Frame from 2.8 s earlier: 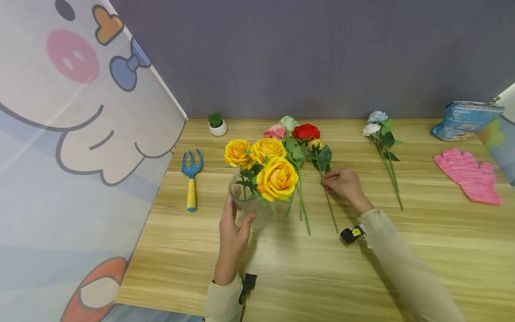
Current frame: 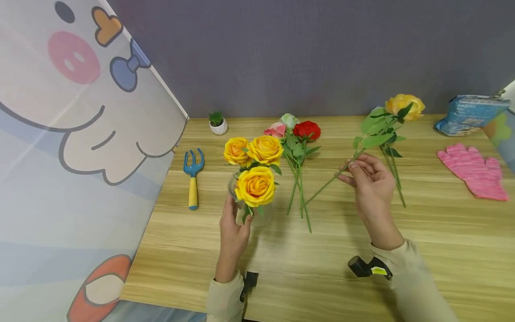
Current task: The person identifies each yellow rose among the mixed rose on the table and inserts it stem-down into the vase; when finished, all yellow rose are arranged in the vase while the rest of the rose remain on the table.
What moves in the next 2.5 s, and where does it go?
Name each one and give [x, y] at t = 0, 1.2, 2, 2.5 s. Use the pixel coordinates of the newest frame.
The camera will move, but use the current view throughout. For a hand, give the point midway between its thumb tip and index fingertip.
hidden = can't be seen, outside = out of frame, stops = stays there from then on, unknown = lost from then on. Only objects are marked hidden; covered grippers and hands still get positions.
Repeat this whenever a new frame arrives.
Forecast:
yellow rose with leafy stem: [365, 150] [378, 147] [370, 148] [345, 152]
right hand: [357, 159] [349, 156] [333, 160] [306, 166]

